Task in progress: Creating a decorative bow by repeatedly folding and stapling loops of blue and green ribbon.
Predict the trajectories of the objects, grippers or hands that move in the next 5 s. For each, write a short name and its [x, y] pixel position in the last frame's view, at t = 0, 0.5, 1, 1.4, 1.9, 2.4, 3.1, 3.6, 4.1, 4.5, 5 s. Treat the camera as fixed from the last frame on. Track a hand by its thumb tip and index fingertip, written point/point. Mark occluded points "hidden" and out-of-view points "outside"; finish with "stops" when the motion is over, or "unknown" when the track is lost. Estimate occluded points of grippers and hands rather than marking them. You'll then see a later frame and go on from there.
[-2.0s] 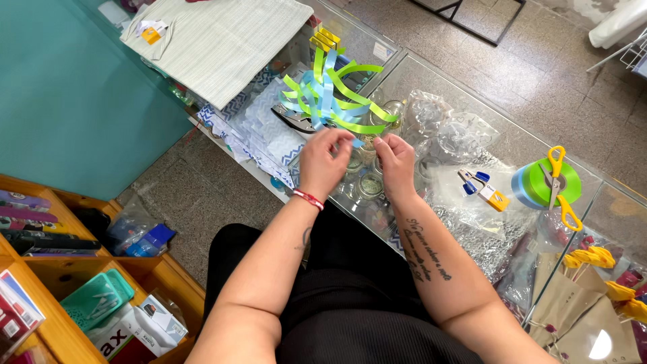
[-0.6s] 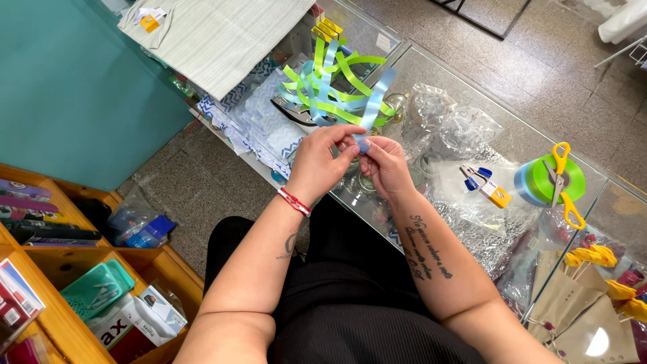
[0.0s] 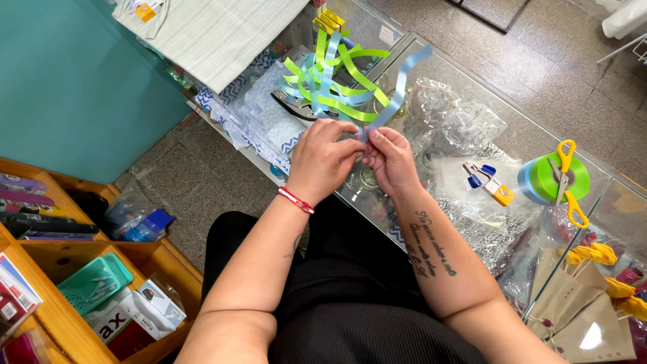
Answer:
light blue ribbon strip: [392, 104] [374, 123] [354, 171] [394, 143] [389, 107] [380, 115] [345, 173] [362, 138] [359, 142] [365, 160] [371, 155]
left hand: [359, 153]/[364, 149] [351, 149]/[351, 150] [345, 143]/[348, 138] [348, 147]/[354, 137] [359, 156]/[361, 158] [347, 151]/[346, 154] [354, 140]/[352, 140] [359, 141]/[357, 133] [351, 146]/[352, 141] [355, 161]/[355, 160] [360, 158]/[362, 154]
right hand: [375, 134]/[368, 133] [352, 145]/[359, 140] [359, 148]/[354, 148] [372, 133]/[375, 131] [374, 134]/[373, 132] [357, 143]/[362, 140] [360, 146]/[352, 146] [361, 141]/[367, 143] [360, 143]/[363, 145] [356, 163]/[365, 160] [369, 157]/[374, 159]

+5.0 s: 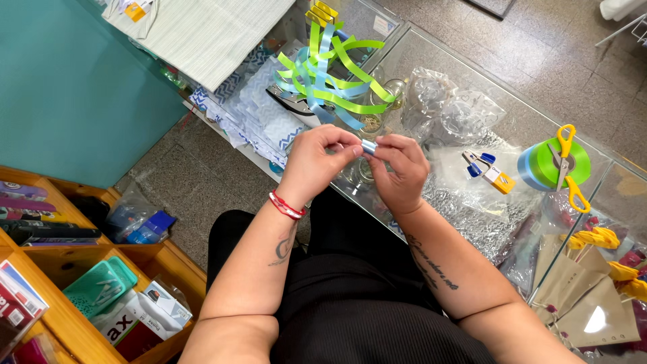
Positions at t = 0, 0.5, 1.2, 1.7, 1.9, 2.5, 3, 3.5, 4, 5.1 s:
light blue ribbon strip: [368, 148] [361, 152] [370, 133] [365, 139] [363, 142] [358, 160] [360, 155] [354, 142] [366, 156] [365, 157]
left hand: [357, 150]/[358, 147] [346, 161]/[347, 160] [354, 152]/[354, 150] [354, 161]/[354, 158] [350, 161]/[351, 157] [354, 156]/[356, 153] [356, 152]/[357, 145] [350, 141]/[349, 135] [363, 154]/[363, 146] [361, 155]/[359, 150]
right hand: [365, 150]/[371, 151] [358, 162]/[356, 166] [371, 154]/[368, 156] [366, 157]/[365, 157] [375, 151]/[384, 133] [369, 153]/[367, 145] [365, 159]/[370, 135] [364, 153]/[347, 171] [366, 164]/[362, 150] [365, 159]/[374, 140]

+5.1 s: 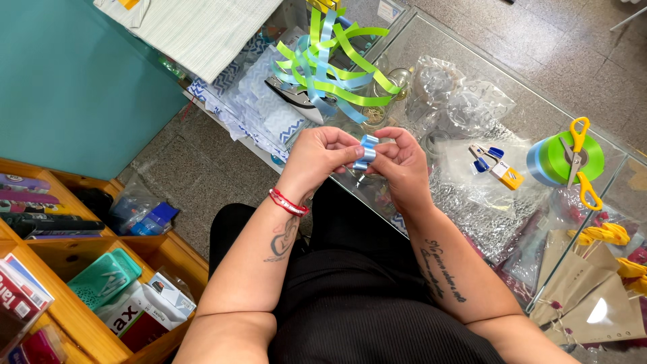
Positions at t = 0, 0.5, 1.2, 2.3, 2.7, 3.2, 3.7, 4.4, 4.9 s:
light blue ribbon strip: [367, 152] [367, 152] [301, 139] [284, 142] [285, 140] [331, 141] [385, 146] [393, 157] [393, 153]
black and silver stapler: [291, 95] [291, 95] [291, 95] [294, 93] [297, 81] [406, 129] [416, 170] stops
left hand: [363, 151]/[361, 145] [359, 153]/[360, 144] [302, 136]/[302, 130] [286, 139]/[284, 134] [287, 137]/[286, 132] [329, 138]/[327, 132] [379, 145]/[386, 135] [383, 152]/[392, 149] [383, 152]/[391, 147]
right hand: [367, 154]/[377, 134] [368, 153]/[379, 133] [329, 159]/[325, 148] [301, 114]/[317, 90] [302, 101]/[318, 73] [386, 153]/[400, 129] [394, 185]/[413, 158] [393, 186]/[415, 163] [400, 177]/[418, 163]

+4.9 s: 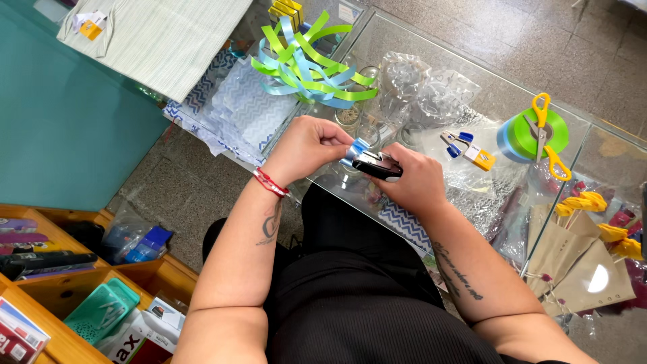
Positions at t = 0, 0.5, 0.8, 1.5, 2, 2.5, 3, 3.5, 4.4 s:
light blue ribbon strip: [355, 152] [348, 130] [381, 106] [391, 100] stops
light blue ribbon strip: hidden hidden hidden hidden hidden [314, 87] [308, 76] [394, 145] [379, 194]
black and silver stapler: [379, 165] [388, 149] [397, 146] [397, 148] [393, 151] [393, 152] [393, 151] [396, 142] [396, 142]
left hand: [346, 152]/[353, 146] [347, 131]/[349, 129] [371, 115]/[374, 104] [312, 103]/[321, 80] [338, 116]/[342, 110] [314, 104]/[323, 97] [312, 71]/[313, 67] [398, 156]/[399, 154] [377, 156]/[378, 160]
right hand: [370, 174]/[385, 158] [372, 169]/[397, 143] [382, 162]/[410, 144] [382, 166]/[412, 143] [383, 167]/[409, 142] [382, 167]/[408, 142] [381, 164]/[407, 140] [399, 161]/[379, 166] [390, 162]/[387, 162]

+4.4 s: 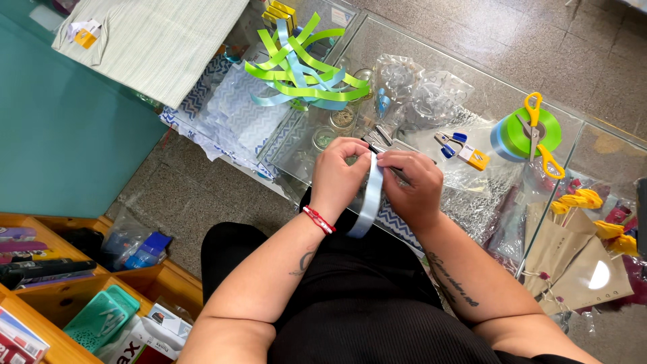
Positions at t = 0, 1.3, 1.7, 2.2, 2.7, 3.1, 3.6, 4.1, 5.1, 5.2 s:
light blue ribbon strip: [371, 194] [391, 151] [397, 152] [377, 140] [380, 173] [373, 165] [380, 162] [363, 144] [372, 159] [373, 159]
left hand: [369, 157]/[369, 161] [383, 154]/[384, 149] [385, 158]/[383, 149] [373, 163]/[375, 164] [375, 181]/[374, 184] [364, 162]/[364, 162] [369, 163]/[369, 160] [356, 145]/[358, 139] [361, 159]/[364, 155] [361, 158]/[364, 151]
right hand: [381, 162]/[378, 162] [391, 158]/[396, 156] [392, 159]/[403, 159] [385, 164]/[385, 167] [385, 160]/[380, 160] [386, 161]/[382, 155] [381, 163]/[386, 139] [380, 164]/[368, 172] [380, 164]/[369, 162] [379, 163]/[368, 161]

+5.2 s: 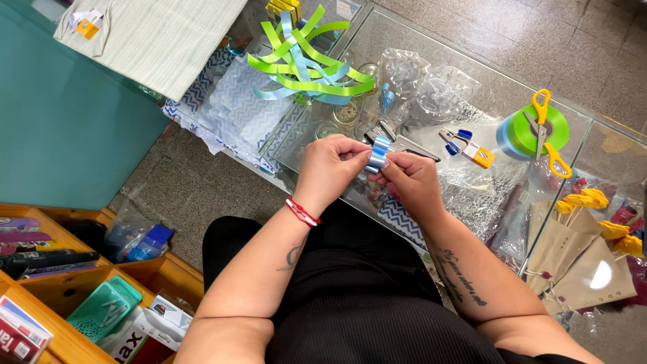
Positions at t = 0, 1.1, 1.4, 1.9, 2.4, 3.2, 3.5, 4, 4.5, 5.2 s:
light blue ribbon strip: [378, 155] [368, 152] [346, 138] [338, 133] [343, 144] [349, 156] [337, 141] [350, 123] [378, 102] [378, 102]
black and silver stapler: [401, 145] [401, 145] [387, 144] [385, 142] [369, 163] [371, 173] [365, 165] [369, 161] stops
left hand: [366, 154]/[369, 147] [363, 155]/[363, 147] [344, 142]/[344, 133] [337, 135]/[335, 131] [336, 144]/[339, 134] [339, 158]/[345, 149] [332, 145]/[336, 137] [349, 123]/[350, 120] [362, 108]/[372, 99] [339, 86]/[340, 88]
right hand: [384, 159]/[373, 156] [397, 148]/[381, 150] [378, 163]/[402, 127] [377, 159]/[401, 132] [365, 180]/[373, 149] [361, 188]/[371, 163] [359, 183]/[369, 154] [365, 177]/[377, 145] stops

